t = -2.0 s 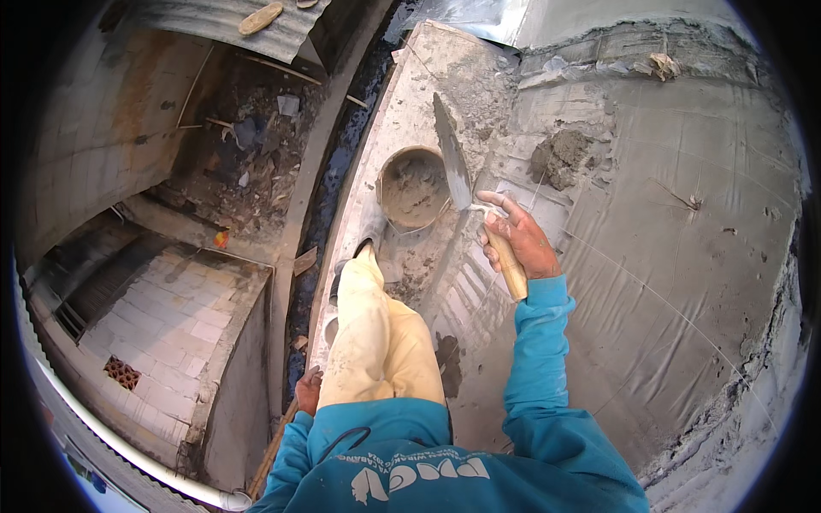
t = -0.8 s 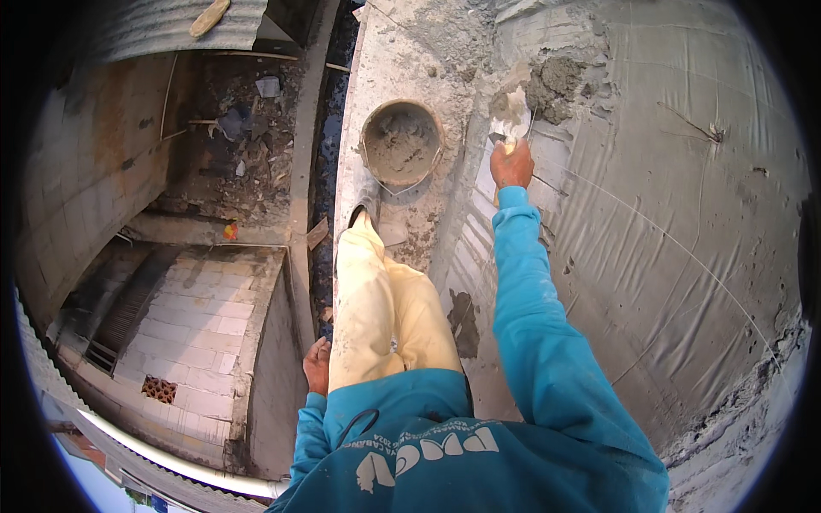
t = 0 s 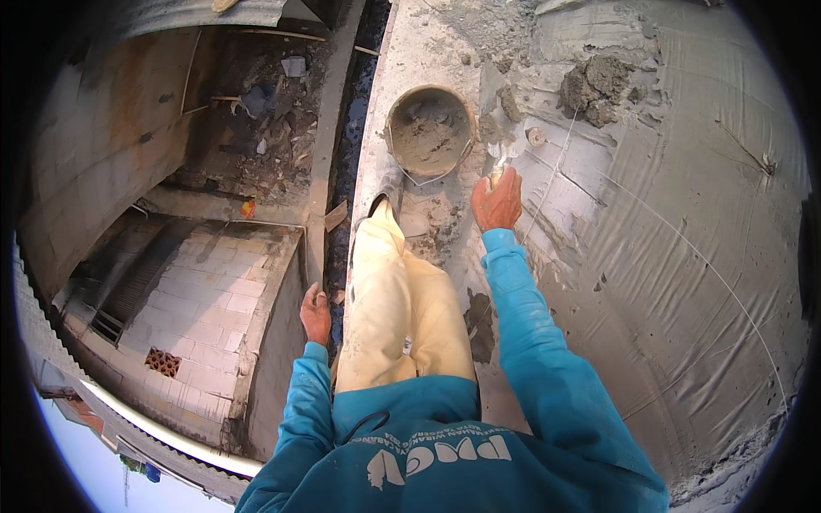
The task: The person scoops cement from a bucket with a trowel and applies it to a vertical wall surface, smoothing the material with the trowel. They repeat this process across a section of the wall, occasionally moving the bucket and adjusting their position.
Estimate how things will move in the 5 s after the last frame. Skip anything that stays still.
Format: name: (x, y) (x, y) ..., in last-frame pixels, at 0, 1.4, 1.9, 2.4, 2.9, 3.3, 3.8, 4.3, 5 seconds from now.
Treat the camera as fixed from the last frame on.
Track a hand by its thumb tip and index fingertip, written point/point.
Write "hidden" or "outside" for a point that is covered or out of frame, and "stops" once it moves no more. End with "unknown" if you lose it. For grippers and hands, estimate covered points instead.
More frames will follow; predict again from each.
wooden-handled steel trowel: (499, 144) (442, 169) (403, 161) (576, 221) (575, 120) (582, 152) (561, 145) (577, 172) (582, 130)
left hand: (321, 293)/(316, 283) (392, 141)/(387, 125) (329, 235)/(323, 220) (315, 380)/(314, 374) (328, 355)/(332, 345) (333, 346)/(336, 337) (339, 344)/(340, 332) (329, 338)/(329, 328) (325, 335)/(325, 325)
right hand: (487, 180)/(503, 173) (437, 200)/(443, 195) (414, 206)/(426, 192) (574, 237)/(579, 231) (560, 133)/(575, 136) (559, 159)/(576, 170) (536, 185)/(567, 175) (576, 174)/(584, 161) (548, 133)/(553, 134)

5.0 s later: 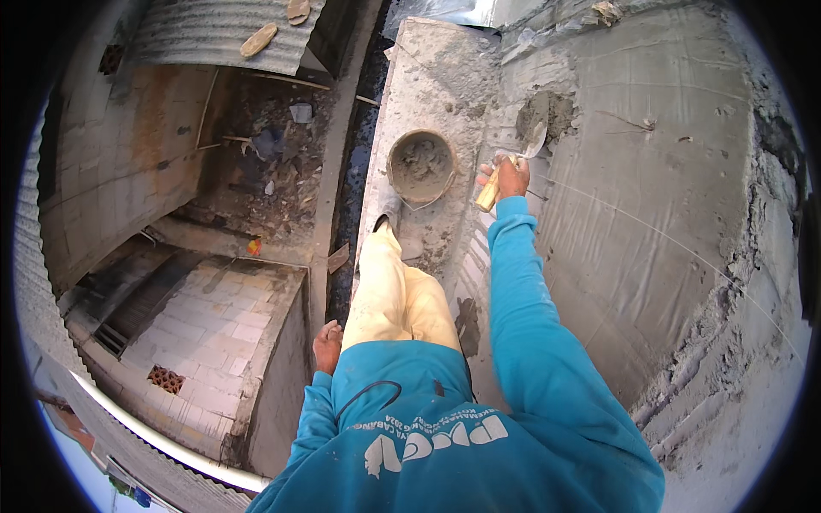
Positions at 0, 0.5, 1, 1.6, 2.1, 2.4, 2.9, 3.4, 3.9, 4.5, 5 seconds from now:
wooden-handled steel trowel: (527, 149) (535, 202) (520, 144) (526, 176) (524, 154) (526, 154) (538, 195) (510, 149) (486, 145) (509, 153) (424, 195)
left hand: (335, 328)/(335, 322) (335, 325)/(336, 317) (336, 332)/(337, 325) (342, 325)/(344, 319) (339, 323)/(341, 319) (340, 324)/(342, 321) (343, 322)/(344, 316) (339, 332)/(342, 328) (343, 276)/(343, 269) (407, 253)/(410, 243) (412, 252)/(415, 244)
right hand: (502, 154)/(508, 156) (507, 200)/(512, 201) (493, 152)/(505, 154) (505, 182)/(505, 184) (499, 157)/(501, 161) (506, 160)/(506, 162) (509, 197)/(513, 197) (480, 156)/(494, 158) (478, 157)/(476, 164) (495, 164)/(502, 170) (457, 206)/(456, 204)

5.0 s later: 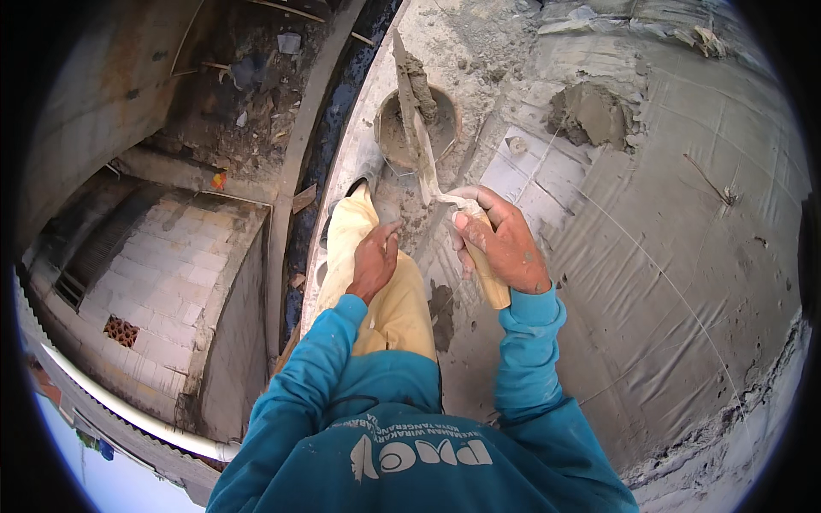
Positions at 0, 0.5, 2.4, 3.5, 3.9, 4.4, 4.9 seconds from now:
wooden-handled steel trowel: (428, 180) (480, 194) (545, 145) (428, 144) stops
left hand: (393, 237)/(398, 225) (396, 238)/(400, 226) (403, 252)/(406, 241) (298, 336)/(296, 327) (333, 359)/(341, 345) (364, 371)/(367, 360) (268, 428)/(264, 412)
right hand: (473, 208)/(468, 200) (472, 225)/(481, 221) (518, 145)/(528, 146) (460, 203)/(462, 193) (497, 212)/(496, 201) (511, 177)/(504, 172) (518, 185)/(514, 176)

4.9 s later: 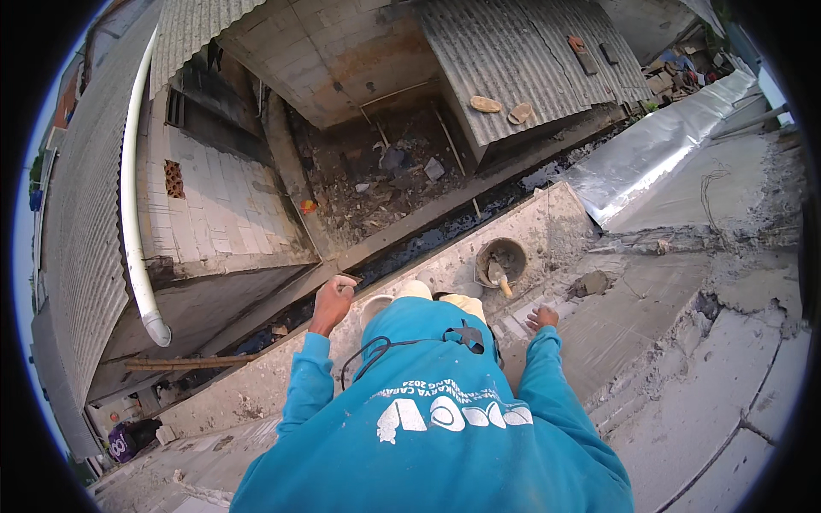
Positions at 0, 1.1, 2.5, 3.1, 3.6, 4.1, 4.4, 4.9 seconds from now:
left hand: (348, 289)/(351, 283) (565, 455)/(561, 422) (399, 242)/(397, 246) (443, 207)/(443, 202) (671, 242)/(676, 230) (723, 256)/(721, 246) (724, 250)/(721, 245) (721, 249)/(719, 246)
right hand: (541, 306)/(540, 305) (514, 307)/(515, 303) (453, 222)/(452, 205) (506, 304)/(508, 300) (506, 324)/(508, 320) (502, 331)/(503, 327) stops

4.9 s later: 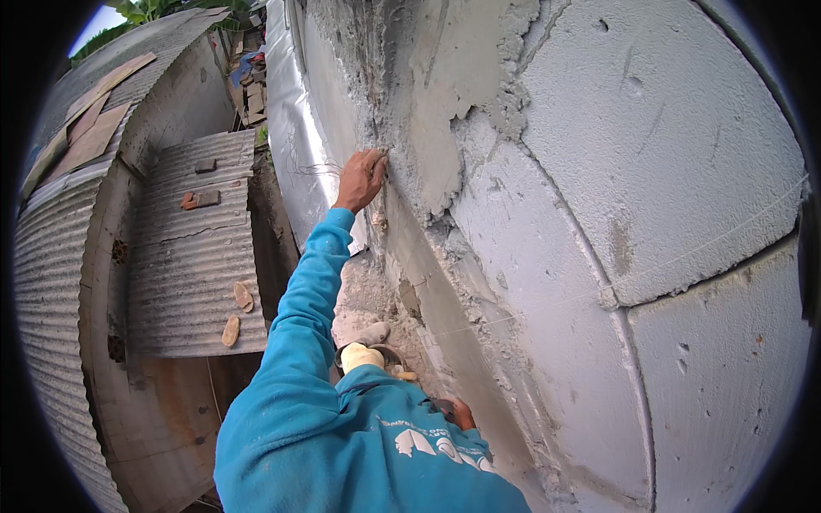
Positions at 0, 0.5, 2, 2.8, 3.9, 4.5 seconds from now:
small flat wooden strip: hidden hidden hidden hidden (423, 452) (428, 394)
left hand: (383, 162)/(380, 162) (389, 162)/(387, 159) (444, 232)/(448, 221) (452, 275)/(456, 265) (427, 231)/(423, 219) (375, 150)/(368, 145)
right hand: (443, 405)/(442, 400) (420, 389)/(424, 392) (383, 431)/(383, 429) (418, 459)/(419, 462) (424, 459)/(422, 458) (435, 389)/(432, 388)

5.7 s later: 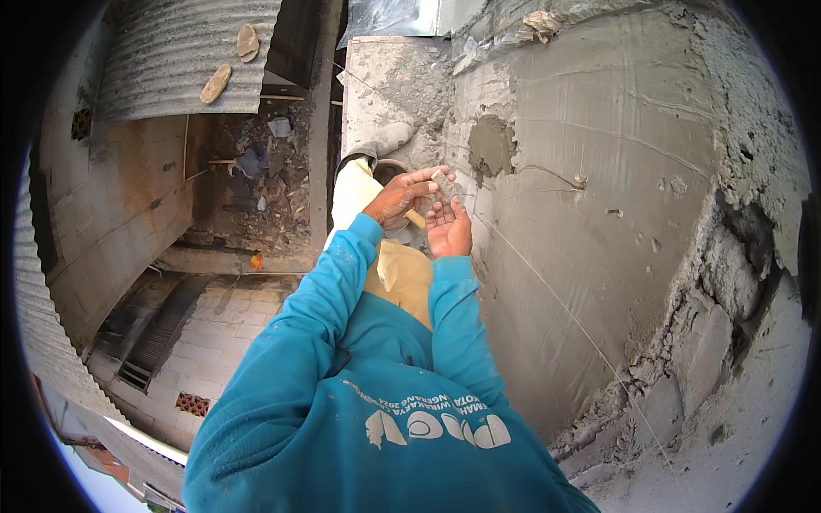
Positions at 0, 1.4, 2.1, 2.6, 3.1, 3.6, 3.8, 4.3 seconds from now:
small flat wooden strip: (446, 187) (474, 147) (477, 146) stops
left hand: (435, 186)/(446, 170) (476, 141)/(475, 138) (476, 147)/(474, 138) (477, 146)/(477, 141) stops
right hand: (457, 199)/(448, 193) (469, 187)/(470, 189) (470, 189)/(470, 189) (467, 187)/(468, 186) (465, 185)/(471, 184) (447, 204)/(461, 198) (441, 214)/(452, 205) (439, 219)/(448, 210)

